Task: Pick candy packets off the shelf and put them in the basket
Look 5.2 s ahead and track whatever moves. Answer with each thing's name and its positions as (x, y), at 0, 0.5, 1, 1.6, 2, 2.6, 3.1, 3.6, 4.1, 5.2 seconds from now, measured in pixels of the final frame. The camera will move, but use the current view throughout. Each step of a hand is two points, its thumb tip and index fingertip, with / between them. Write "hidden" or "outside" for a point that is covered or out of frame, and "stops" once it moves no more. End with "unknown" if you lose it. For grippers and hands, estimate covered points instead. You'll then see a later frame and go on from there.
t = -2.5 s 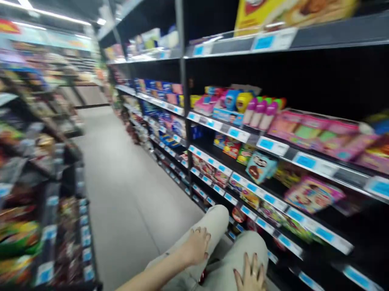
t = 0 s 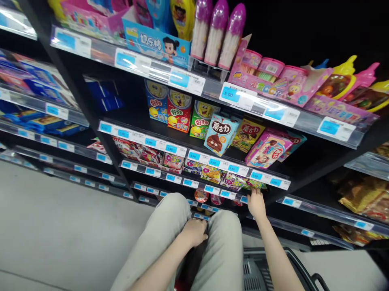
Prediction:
green candy packet: (255, 185) (255, 185) (259, 189) (234, 236) (217, 216) (217, 216) (204, 232) (199, 234) (203, 222) (213, 213)
left hand: (207, 236)/(205, 226) (206, 235)/(204, 225) (205, 235)/(204, 226) (233, 251)/(238, 232) (218, 220)/(219, 211) (218, 219)/(216, 212) (204, 214)/(206, 211) (205, 209)/(202, 214) (202, 199)/(200, 204) (206, 197)/(214, 213)
right hand: (250, 195)/(250, 188) (253, 185)/(259, 182) (261, 188)/(261, 188) (247, 223)/(249, 221) (220, 221)/(221, 213) (224, 218)/(221, 215) (209, 229)/(207, 226) (209, 225)/(208, 234) (218, 221)/(215, 220) (223, 234)/(220, 222)

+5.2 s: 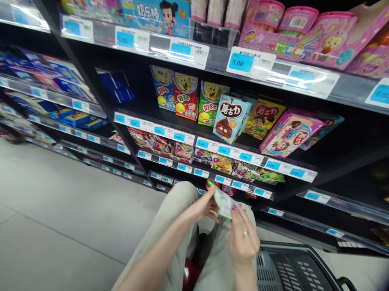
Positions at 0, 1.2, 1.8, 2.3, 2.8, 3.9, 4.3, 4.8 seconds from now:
green candy packet: (222, 202) (228, 225) (244, 231) (246, 234) (247, 236) (245, 234) (243, 231) (240, 229)
left hand: (215, 186)/(225, 202) (230, 224)/(232, 211) (245, 241)/(248, 220) (245, 230)/(244, 229) (246, 233)/(243, 231) (232, 242)/(238, 222) (238, 240)/(233, 220) (234, 234)/(234, 226)
right hand: (233, 224)/(230, 212) (244, 222)/(244, 211) (256, 237)/(259, 225) (255, 242)/(257, 228) (251, 235)/(251, 232) (261, 235)/(264, 227) (255, 234)/(246, 228) (248, 234)/(241, 229)

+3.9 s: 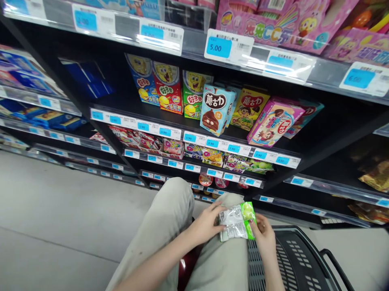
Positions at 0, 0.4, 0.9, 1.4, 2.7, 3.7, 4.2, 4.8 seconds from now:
green candy packet: (237, 221) (235, 219) (232, 218) (231, 217) (231, 223) (239, 222) (245, 223) (250, 248)
left hand: (225, 230)/(229, 211) (230, 228)/(225, 210) (226, 222)/(226, 215) (225, 218)/(227, 214) (221, 210)/(217, 205) (229, 215)/(223, 210) (231, 217)/(220, 216) (229, 271)/(235, 260)
right hand: (251, 220)/(254, 213) (246, 221)/(237, 216) (240, 222)/(233, 218) (238, 219)/(233, 216) (245, 222)/(245, 226) (253, 218)/(256, 223) (261, 213)/(261, 217) (255, 223)/(255, 226)

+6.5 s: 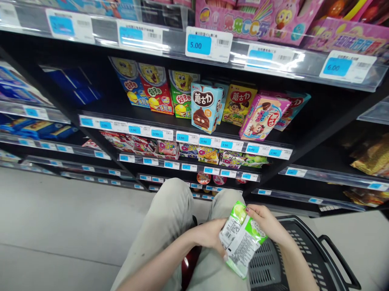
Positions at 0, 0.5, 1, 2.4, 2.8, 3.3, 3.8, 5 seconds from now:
green candy packet: (242, 238) (245, 241) (247, 242) (236, 220) (243, 220) (278, 259) (260, 232) hidden
left hand: (229, 270)/(243, 231) (229, 270)/(243, 233) (230, 269)/(241, 235) (231, 221)/(231, 208) (232, 216)/(229, 209) (195, 193)/(191, 185) (196, 195)/(189, 183) (185, 199)/(185, 184)
right hand: (245, 208)/(250, 220) (257, 222)/(252, 213) (251, 224)/(248, 214) (247, 236)/(244, 231) (249, 234)/(248, 224) (275, 272)/(275, 271) unknown

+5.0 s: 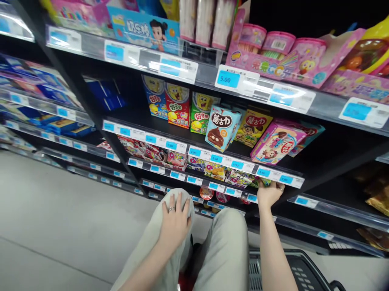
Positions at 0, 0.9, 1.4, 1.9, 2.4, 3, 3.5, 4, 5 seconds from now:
green candy packet: (267, 183) (247, 241) (222, 225) (212, 221) (213, 225) (207, 223) (208, 227) (208, 226) (222, 236)
left hand: (187, 216)/(189, 199) (222, 250)/(220, 249) (211, 237)/(212, 221) (203, 231)/(201, 214) (204, 233)/(200, 205) (195, 225)/(198, 214) (195, 227)/(200, 221) unknown
right hand: (262, 180)/(270, 179) (248, 216)/(236, 221) (243, 220)/(228, 213) (226, 221)/(226, 215) (229, 223)/(231, 214) (221, 230)/(222, 219) (226, 227)/(224, 226) (225, 226)/(223, 226) (243, 233)/(241, 236)

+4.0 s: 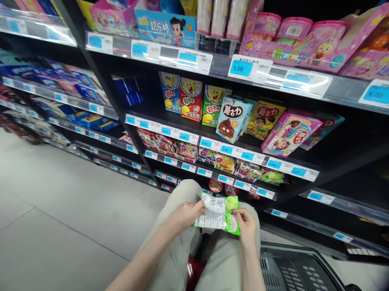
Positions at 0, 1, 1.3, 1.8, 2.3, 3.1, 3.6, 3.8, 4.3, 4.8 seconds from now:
green candy packet: (218, 213) (232, 221) (227, 222) (228, 219) (221, 218) (222, 216) (223, 218) (222, 219) (224, 222) (224, 225)
right hand: (234, 213)/(233, 214) (252, 218)/(250, 222) (247, 222)/(247, 223) (242, 223)/(243, 222) (231, 226)/(232, 217) (239, 220)/(235, 219) (238, 216)/(236, 223) (237, 223)/(237, 223) (240, 225)/(237, 224) (240, 220)/(240, 227)

